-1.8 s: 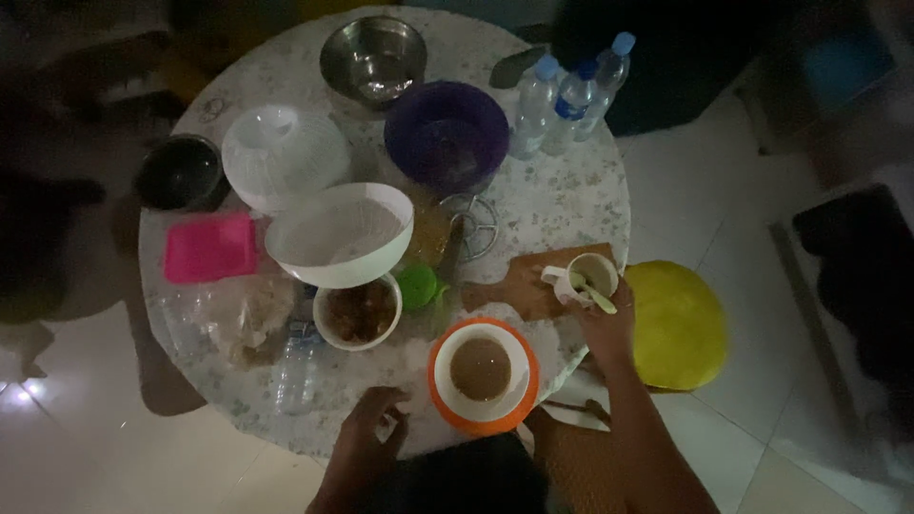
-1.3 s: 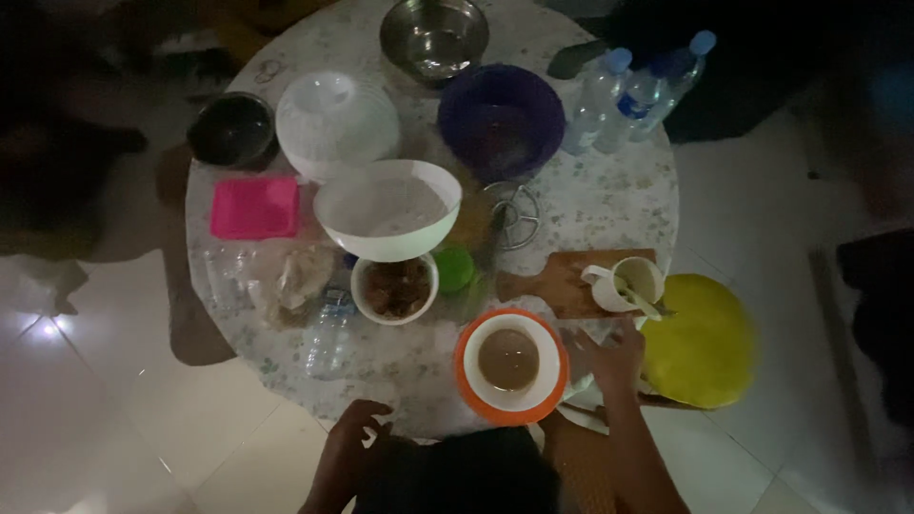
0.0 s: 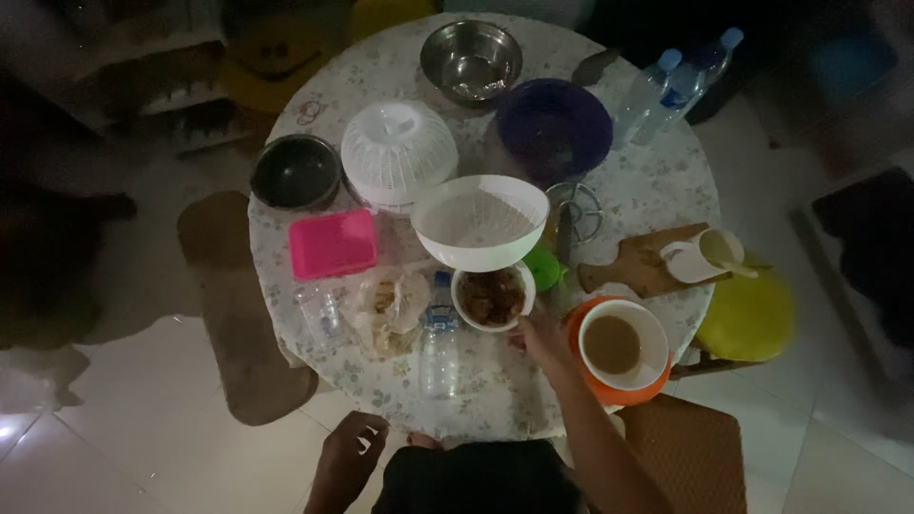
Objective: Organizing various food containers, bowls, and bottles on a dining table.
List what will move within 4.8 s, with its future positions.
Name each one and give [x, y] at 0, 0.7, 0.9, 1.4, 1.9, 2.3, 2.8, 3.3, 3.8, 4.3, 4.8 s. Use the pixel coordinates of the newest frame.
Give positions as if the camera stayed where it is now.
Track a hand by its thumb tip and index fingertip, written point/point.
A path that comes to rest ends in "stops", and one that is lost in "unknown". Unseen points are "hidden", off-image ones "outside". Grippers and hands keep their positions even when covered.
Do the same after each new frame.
white slotted dome food cover: [480, 221] [480, 221] [480, 221] [480, 221] [476, 216] [475, 219] [477, 216] [514, 259] [548, 306] [534, 304] [533, 287]
left hand: [384, 433]/[382, 425] [393, 420]/[390, 410] [417, 362]/[406, 340] [455, 276]/[453, 234] [459, 273]/[457, 232] [464, 271]/[467, 248] [457, 275]/[462, 257] [479, 316]/[478, 301] [498, 379]/[497, 357] [496, 367]/[494, 355] [455, 363]/[429, 350]
right hand: [516, 312]/[521, 302] [519, 311]/[509, 327] [515, 308]/[511, 313] [510, 318]/[509, 315] [509, 319]/[508, 317] [509, 330]/[507, 327] [518, 318]/[546, 305] [579, 308]/[591, 291] [580, 338]/[576, 328] [577, 339]/[582, 319] [557, 287]/[565, 270]

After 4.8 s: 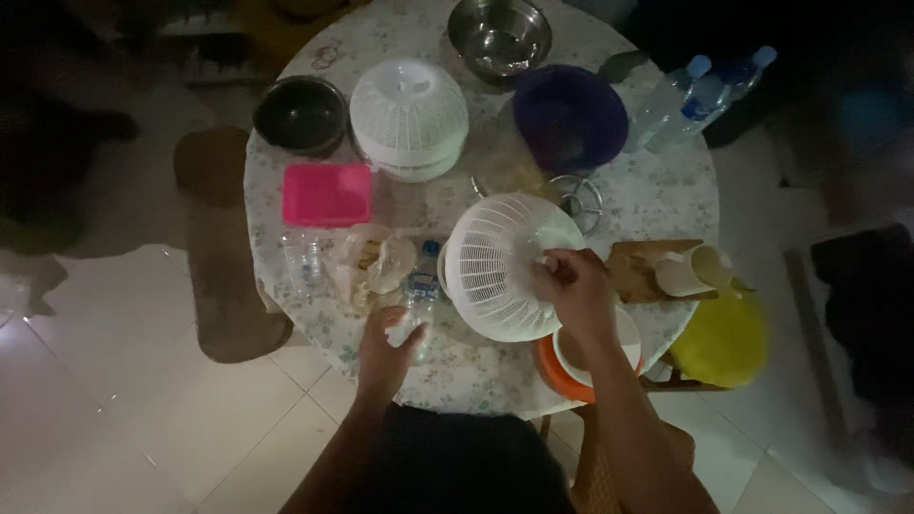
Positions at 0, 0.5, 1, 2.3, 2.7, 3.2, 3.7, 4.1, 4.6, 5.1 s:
white slotted dome food cover: [516, 267] [503, 265] [501, 252] [487, 264] [484, 263] [480, 271] stops
clear plastic bottle with blue label and dark blue cap: [418, 303] [420, 290] [399, 343] [370, 373] [369, 371] [373, 363] [387, 366] [438, 376] [460, 370] [462, 351]
left hand: [425, 329]/[401, 312] [437, 334]/[391, 311] [404, 390]/[366, 365] [371, 424]/[336, 399] [369, 423]/[334, 397] [372, 413]/[337, 384] [380, 408]/[349, 375] [393, 398]/[396, 356] [411, 378]/[430, 340] [420, 381]/[422, 322]
right hand: [539, 269]/[550, 253] [514, 257]/[525, 245] [512, 239]/[523, 234] [485, 251]/[498, 243] [477, 254]/[488, 244] [477, 261]/[490, 253] [476, 267]/[488, 261] [476, 268]/[488, 259] [476, 274]/[494, 242] [471, 279]/[482, 250]

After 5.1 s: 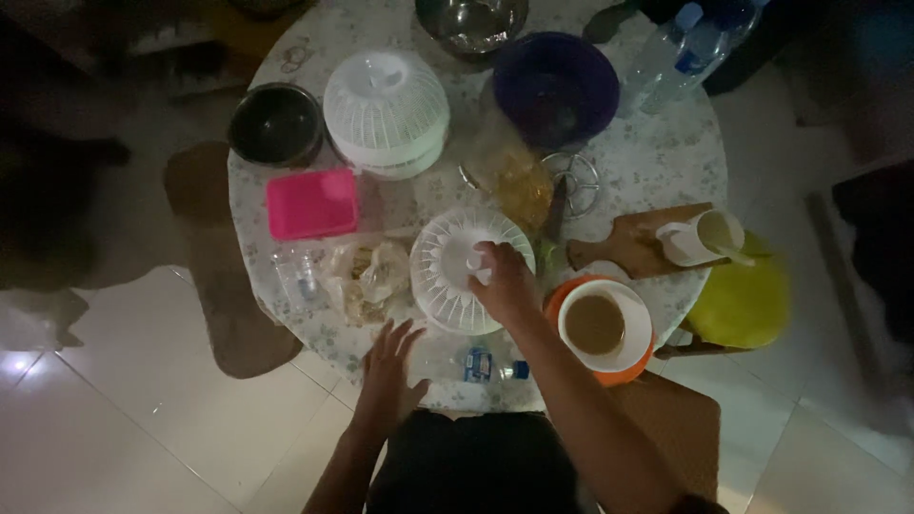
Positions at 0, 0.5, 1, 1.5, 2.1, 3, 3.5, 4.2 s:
white slotted dome food cover: [473, 268] [480, 254] [582, 196] [627, 227] [470, 195] [176, 308] [129, 272] [189, 307]
white bowl of cooked meat: hidden hidden [473, 264] [464, 265] [363, 263] [113, 386] [179, 354] hidden
left hand: [428, 387]/[423, 328] [406, 343]/[389, 303] [440, 284]/[426, 270] [440, 286]/[427, 267] [349, 302]/[334, 288] [107, 414]/[103, 398] [160, 374]/[153, 368] [162, 350]/[163, 341]
right hand: [469, 278]/[477, 246] [474, 249]/[484, 231] [602, 197]/[616, 178] [665, 226]/[678, 204] [492, 193]/[488, 161] [74, 339]/[68, 309] [40, 288]/[27, 267] [123, 316]/[120, 298]

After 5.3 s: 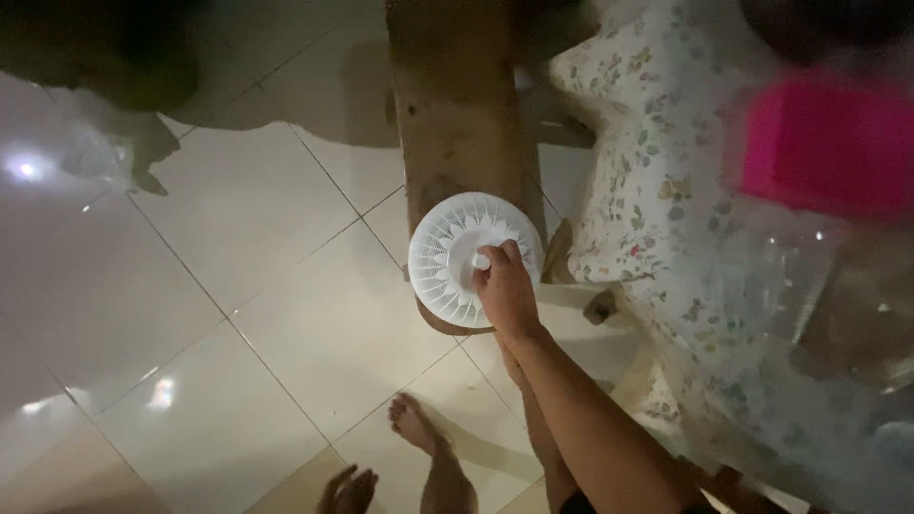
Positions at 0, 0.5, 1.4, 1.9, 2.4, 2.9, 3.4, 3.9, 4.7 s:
translucent plastic bag of pale food: [861, 314] [861, 314] [861, 314] [840, 313] [824, 304] [851, 300] [907, 310] outside [637, 86]
right hand: [477, 272]/[482, 251] [496, 339]/[511, 304] [737, 479]/[741, 481] [856, 323]/outside [787, 306]/[827, 269] [805, 304]/[831, 272] [843, 305]/[828, 277] outside/[913, 276] [649, 108]/[615, 111]

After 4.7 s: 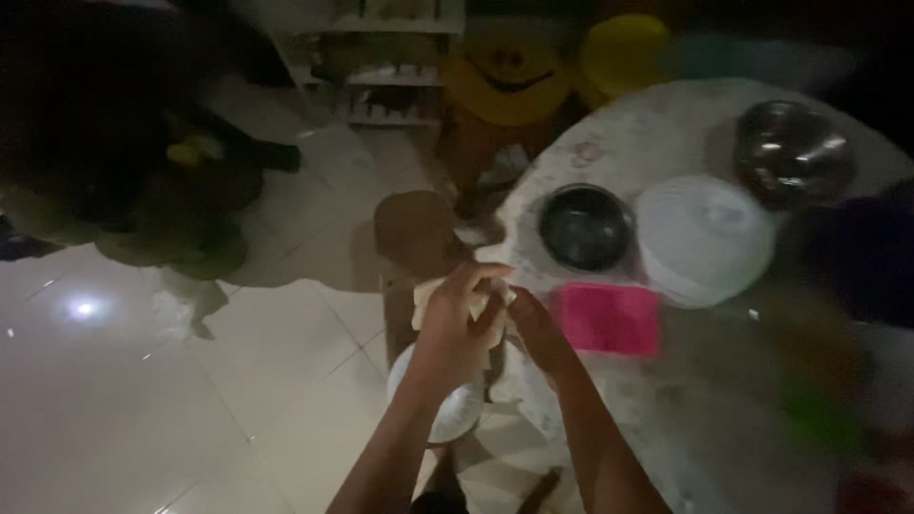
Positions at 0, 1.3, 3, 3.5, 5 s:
translucent plastic bag of pale food: [464, 310] [403, 299] [421, 302] stops
dark metal bowl: [586, 228] [586, 228] [587, 234] [590, 229] [886, 471]
left hand: [504, 300]/[507, 271] [391, 299]/[388, 294] [564, 241]/[534, 227] [567, 211]/[562, 179] [852, 449]/[845, 403]
right hand: [510, 292]/[505, 283] [417, 301]/[429, 293] unknown

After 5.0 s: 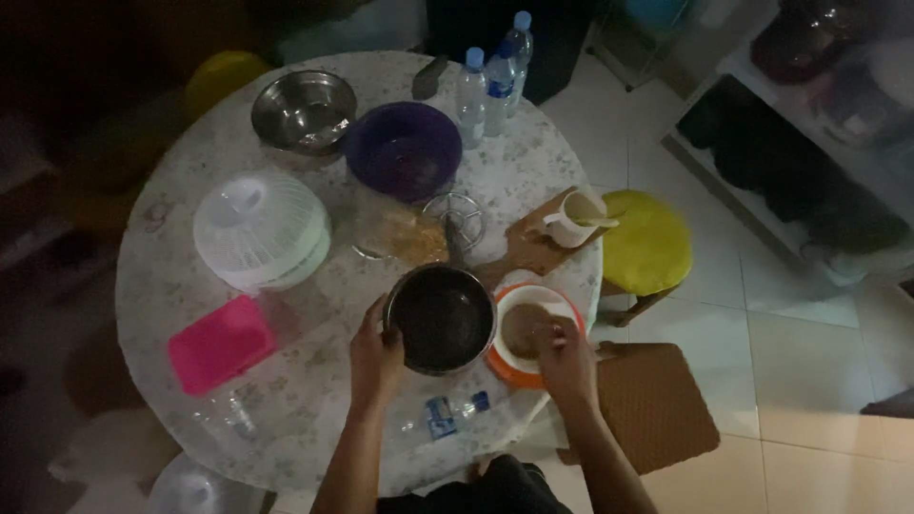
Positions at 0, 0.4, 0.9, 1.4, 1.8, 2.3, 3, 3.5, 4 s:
dark metal bowl: [440, 318] [519, 325] [483, 309] [454, 317] [440, 318] [456, 314] [541, 319] [528, 337] [524, 358]
white bowl of brown broth: [531, 328] [531, 328] [531, 328] [531, 328] [543, 332] [563, 318] [664, 305] [612, 320] [546, 334]
left hand: [399, 326]/[384, 294] [472, 324]/[463, 291] [442, 319]/[426, 292] [420, 328]/[398, 308] [408, 339]/[384, 314] [423, 328]/[401, 307] [501, 325]/[487, 294] [503, 340]/[494, 311] [449, 339]/[439, 325]
right hand: [534, 334]/[540, 321] [593, 355]/[593, 357] [580, 362]/[574, 364] [595, 338]/[599, 336] [568, 348]/[570, 344] [588, 337]/[588, 322] [684, 342]/[681, 338] [637, 349]/[635, 346] [573, 348]/[574, 338]

